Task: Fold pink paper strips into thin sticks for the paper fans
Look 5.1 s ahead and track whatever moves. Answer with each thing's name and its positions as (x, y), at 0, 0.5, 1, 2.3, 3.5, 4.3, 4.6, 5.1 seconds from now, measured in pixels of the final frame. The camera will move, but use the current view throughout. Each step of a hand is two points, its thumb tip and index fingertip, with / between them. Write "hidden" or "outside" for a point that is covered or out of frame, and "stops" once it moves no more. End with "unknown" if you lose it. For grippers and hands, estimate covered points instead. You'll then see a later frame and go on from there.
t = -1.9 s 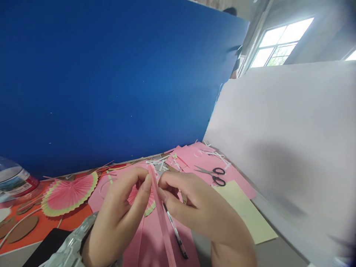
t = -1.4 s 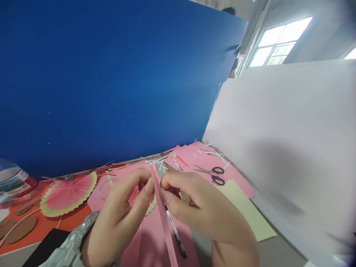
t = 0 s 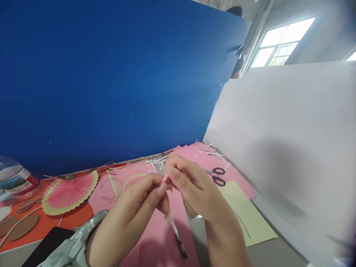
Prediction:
pink paper strip: (164, 182) (163, 179) hidden (164, 167) (166, 174) (170, 163) (171, 163) (175, 160)
left hand: (164, 185)/(170, 199) (161, 183)/(165, 204) (160, 180)/(161, 203) (163, 180)/(174, 178) (166, 181)/(170, 193) (164, 182)/(169, 188) (164, 183)/(168, 190) (163, 181)/(170, 184)
right hand: (166, 166)/(174, 184) (164, 167)/(172, 181) (162, 164)/(172, 181) (162, 164)/(167, 174) (168, 158)/(177, 172) (164, 164)/(168, 176) (163, 168)/(168, 178) (166, 167)/(168, 176)

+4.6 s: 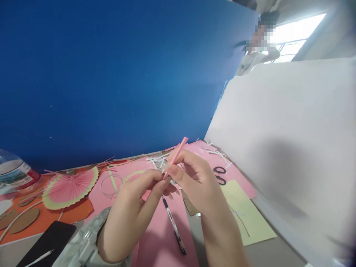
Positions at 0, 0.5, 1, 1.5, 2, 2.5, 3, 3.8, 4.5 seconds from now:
pink paper strip: (173, 161) (178, 157) (177, 152) (176, 150) (180, 150) (195, 148) (188, 152) (201, 152) (215, 155)
left hand: (165, 181)/(170, 188) (165, 179)/(172, 182) (163, 178)/(168, 184) (160, 178)/(164, 185) (161, 180)/(167, 186) (164, 185)/(176, 199) (157, 183)/(173, 194) (153, 187)/(159, 183) (156, 187)/(156, 180)
right hand: (165, 165)/(170, 176) (168, 165)/(170, 174) (165, 161)/(167, 171) (161, 165)/(163, 175) (165, 164)/(168, 177) (185, 154)/(188, 168) (168, 168)/(169, 177) (165, 170)/(164, 179) (179, 165)/(179, 175)

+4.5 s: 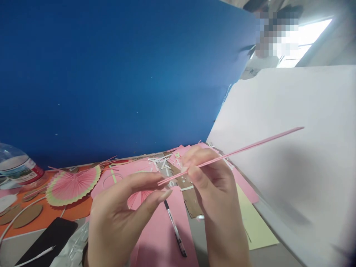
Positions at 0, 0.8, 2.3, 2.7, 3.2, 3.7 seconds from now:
pink paper strip: (222, 157) (195, 154) (204, 189) (199, 179) (174, 168) (204, 181)
left hand: (161, 187)/(162, 180) (152, 169)/(159, 185) (137, 211)/(139, 225) (142, 177)/(133, 215) (120, 169)/(114, 206) (134, 174)/(130, 212)
right hand: (187, 166)/(186, 175) (164, 162)/(168, 178) (156, 200)/(176, 217) (196, 159)/(210, 193) (289, 147)/(301, 183) (183, 203)/(193, 214)

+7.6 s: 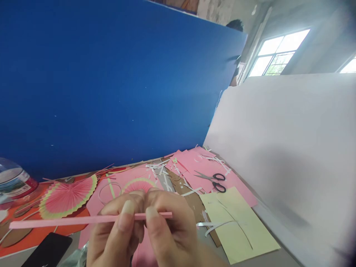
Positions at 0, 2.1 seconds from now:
pink paper strip: (95, 220) (136, 221)
left hand: (131, 202)/(134, 230) (119, 204)/(141, 245)

